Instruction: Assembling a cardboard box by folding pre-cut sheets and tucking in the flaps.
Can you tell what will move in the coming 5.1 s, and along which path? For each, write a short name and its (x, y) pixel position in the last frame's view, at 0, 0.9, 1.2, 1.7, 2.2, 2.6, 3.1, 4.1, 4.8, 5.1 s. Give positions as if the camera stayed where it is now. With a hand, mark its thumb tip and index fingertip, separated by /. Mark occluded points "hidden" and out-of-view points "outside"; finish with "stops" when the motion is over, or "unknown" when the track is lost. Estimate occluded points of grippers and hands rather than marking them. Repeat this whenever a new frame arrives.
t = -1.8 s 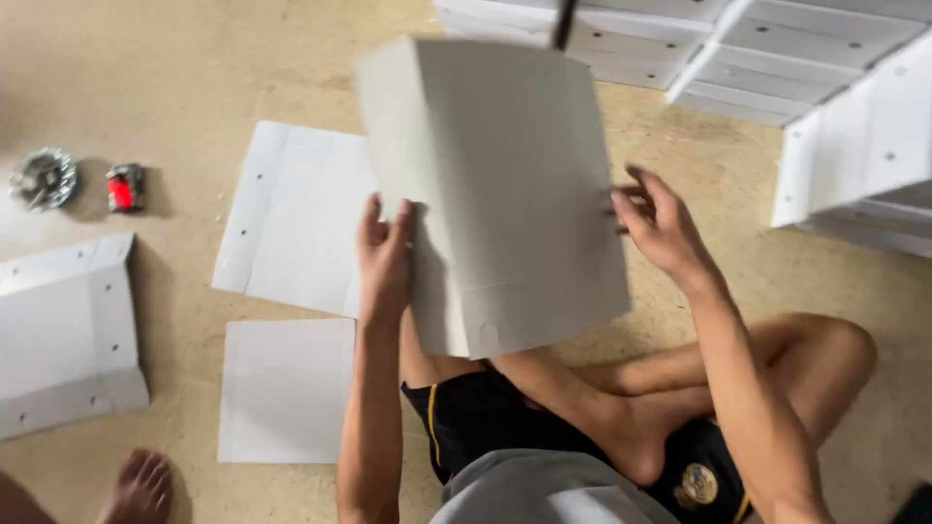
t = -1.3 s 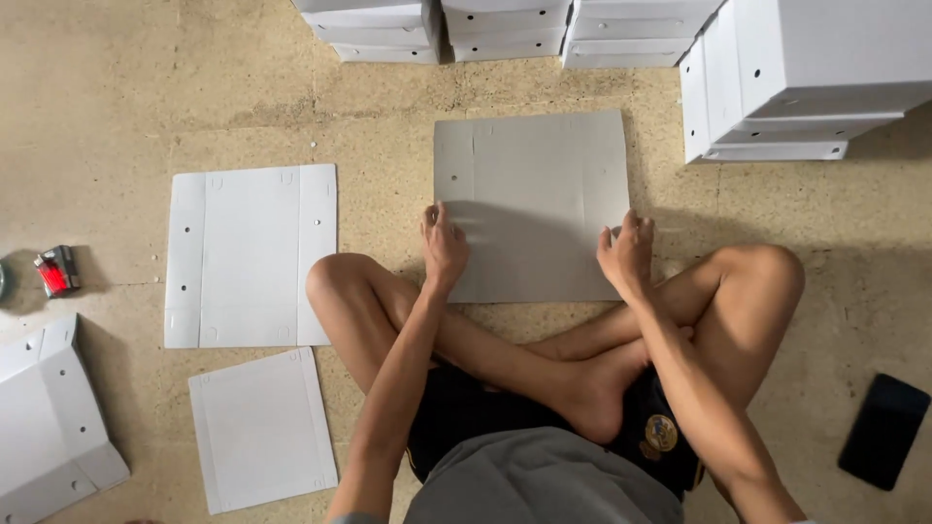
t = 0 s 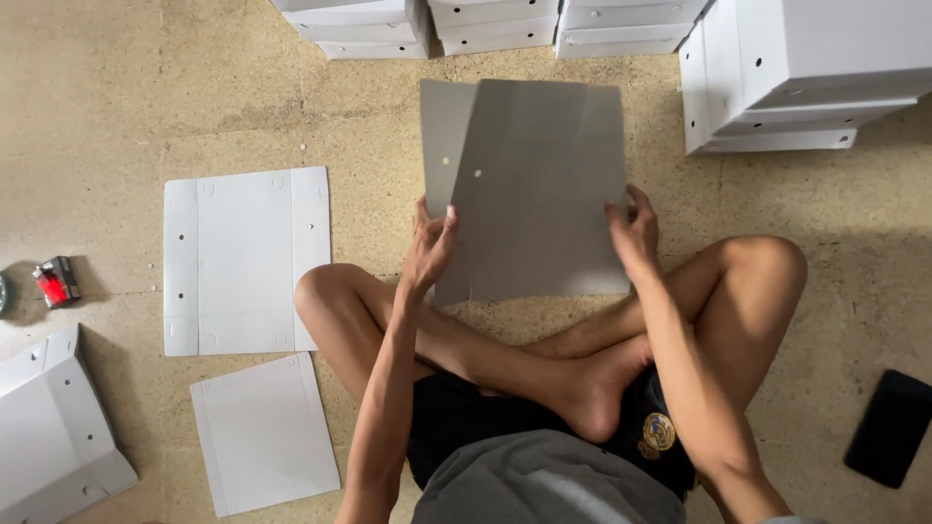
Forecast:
grey and white cardboard box blank: (542, 189) (634, 174) (726, 201) (657, 190) (532, 195) (527, 195) (523, 193) (515, 177) (520, 187) (522, 184)
flat grey pre-cut cardboard sheet: (449, 160) (414, 190) (200, 202) (223, 251) (245, 245) stops
left hand: (451, 209)/(465, 231) (356, 227)/(346, 196) (119, 256)/(96, 228) (148, 294)/(127, 254) (454, 221)/(439, 211) (455, 223)/(430, 212) (457, 223)/(445, 179) (516, 175)/(488, 140) (425, 204)/(421, 196) (463, 277)/(438, 263)
right hand: (604, 204)/(627, 189) (684, 219)/(668, 215) (820, 266)/(812, 251) (696, 223)/(694, 242) (458, 252)/(463, 213) (593, 228)/(648, 208) (605, 213)/(612, 169) (522, 148)/(543, 111) (609, 206)/(631, 205) (610, 246)/(635, 239)

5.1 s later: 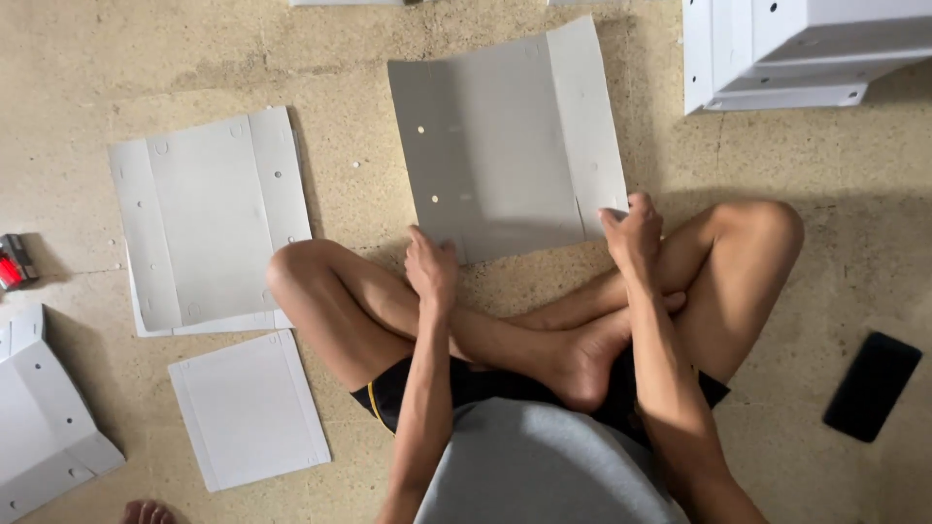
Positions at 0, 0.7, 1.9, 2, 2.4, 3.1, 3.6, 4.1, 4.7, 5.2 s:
grey and white cardboard box blank: (508, 146) (509, 136) (507, 153) (507, 151) (510, 155) (500, 164) (503, 185) (497, 199) stops
left hand: (448, 247)/(421, 233) (419, 224)/(412, 193) (426, 203)/(410, 196) (434, 213)/(426, 170) (480, 202)/(472, 164) (472, 230)/(463, 206) (425, 156)/(432, 77) (422, 156)/(421, 106) (417, 132)/(417, 127) (448, 210)/(432, 160)
right hand: (601, 212)/(628, 203) (607, 202)/(602, 195) (598, 179)/(613, 182) (584, 169)/(593, 156) (564, 186)/(559, 148) (597, 207)/(611, 193) (561, 124)/(562, 58) (564, 140)/(556, 62) (567, 147)/(576, 148) (540, 201)/(560, 150)

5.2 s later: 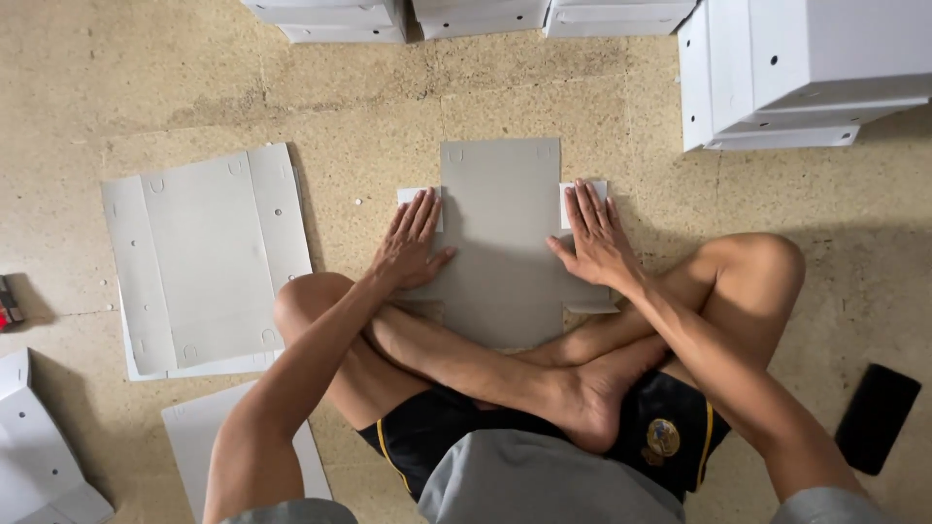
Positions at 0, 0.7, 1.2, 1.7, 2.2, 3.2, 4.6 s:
grey and white cardboard box blank: (501, 243) (504, 245) (505, 248) (505, 255) (504, 247) (508, 250) (523, 217)
left hand: (456, 252)/(439, 201) (486, 193)/(489, 121) (476, 187)/(483, 145) (451, 190)/(469, 173) (432, 159)/(450, 149) (495, 196)/(532, 180) (503, 248)/(499, 214)
right hand: (549, 242)/(567, 191) (523, 201)/(515, 118) (540, 185)/(539, 151) (554, 186)/(527, 157) (563, 150)/(560, 150) (594, 166)/(573, 134) (556, 220)/(569, 185)

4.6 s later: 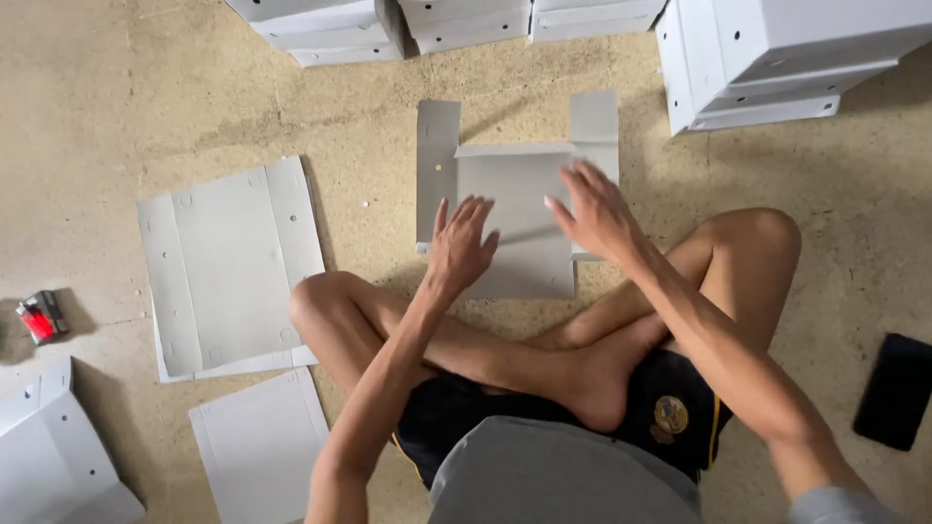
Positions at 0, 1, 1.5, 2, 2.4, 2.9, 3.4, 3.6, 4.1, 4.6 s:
grey and white cardboard box blank: (515, 204) (497, 181) (492, 176) (489, 164) (496, 143) (491, 138) (489, 135) (488, 135) (493, 135) (519, 147)
left hand: (498, 234)/(493, 202) (441, 248)/(454, 250) (464, 286)/(466, 247) (464, 238)/(453, 221) (471, 210)/(438, 179) (472, 202)/(447, 165) (491, 202)/(463, 161) (492, 203)/(470, 161) (493, 203)/(468, 161) (512, 210)/(510, 205)
right hand: (545, 203)/(556, 170) (551, 265)/(542, 238) (548, 245)/(546, 230) (531, 201)/(546, 190) (530, 186)/(542, 157) (518, 189)/(521, 152) (499, 196)/(507, 164) (499, 198)/(506, 167) (543, 237)/(536, 234) (607, 196)/(611, 187)

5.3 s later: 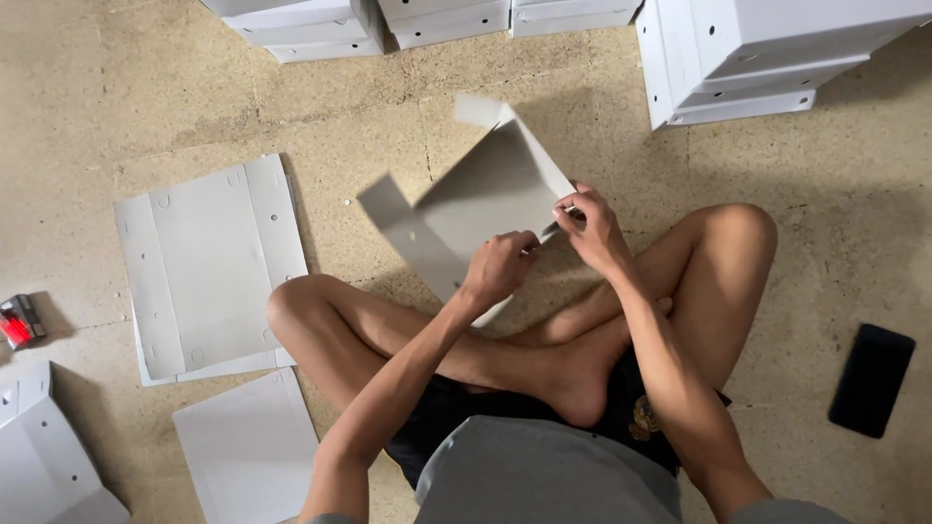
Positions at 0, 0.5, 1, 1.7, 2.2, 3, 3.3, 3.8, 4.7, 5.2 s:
grey and white cardboard box blank: (478, 211) (461, 229) stops
left hand: (534, 254)/(532, 250) (538, 196)/(526, 215) (546, 200)/(547, 193) (528, 198)/(527, 202) (530, 200)/(529, 205) (534, 202)/(533, 207) (542, 198)/(537, 204) (536, 199)/(535, 204) (539, 206)/(540, 205) (532, 207)/(538, 194)
right hand: (556, 212)/(557, 210) (545, 204)/(546, 196) (537, 214)/(542, 169) (554, 205)/(551, 211) (542, 202)/(537, 215) (539, 202)/(539, 214) (538, 199)/(539, 210) (541, 197)/(542, 207) (546, 202)/(542, 205) (538, 210)/(530, 202)

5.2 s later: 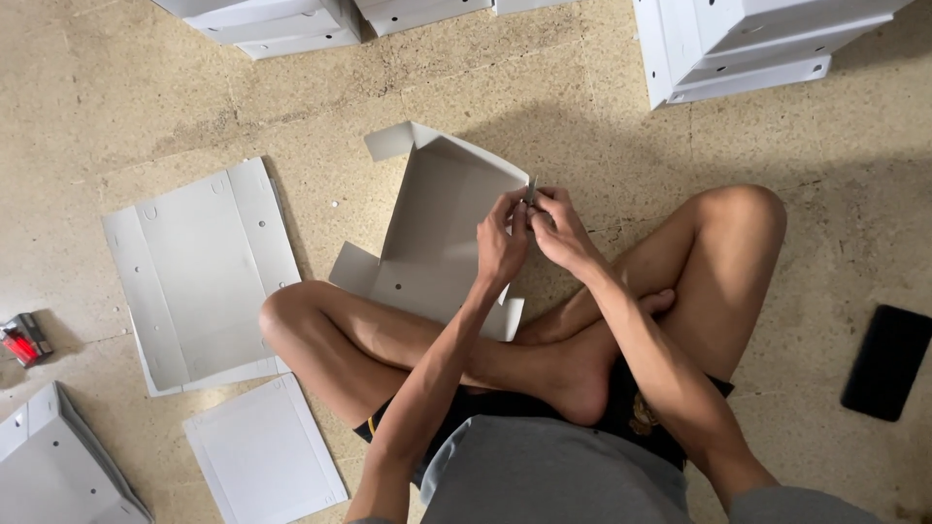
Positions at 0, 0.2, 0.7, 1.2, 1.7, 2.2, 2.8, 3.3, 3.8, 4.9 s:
grey and white cardboard box blank: (441, 233) (444, 231) (443, 230) (451, 233) (452, 233) (453, 235) (461, 232) (472, 202) (487, 204) (482, 238)
left hand: (521, 205)/(528, 190) (523, 206)/(530, 189) (523, 207)/(531, 194) (536, 194)/(539, 192) (531, 191)/(540, 201) (527, 194)/(536, 206) (505, 231)/(511, 232) (511, 232)/(507, 214) (510, 143)/(507, 98) (518, 143)/(524, 146)
right hand: (528, 208)/(521, 198) (534, 201)/(523, 200) (524, 202)/(524, 197) (530, 203)/(527, 208) (540, 202)/(542, 212) (537, 193)/(546, 206) (545, 189)/(557, 200) (557, 221)/(575, 235) (565, 157)/(580, 144) (532, 155)/(524, 151)

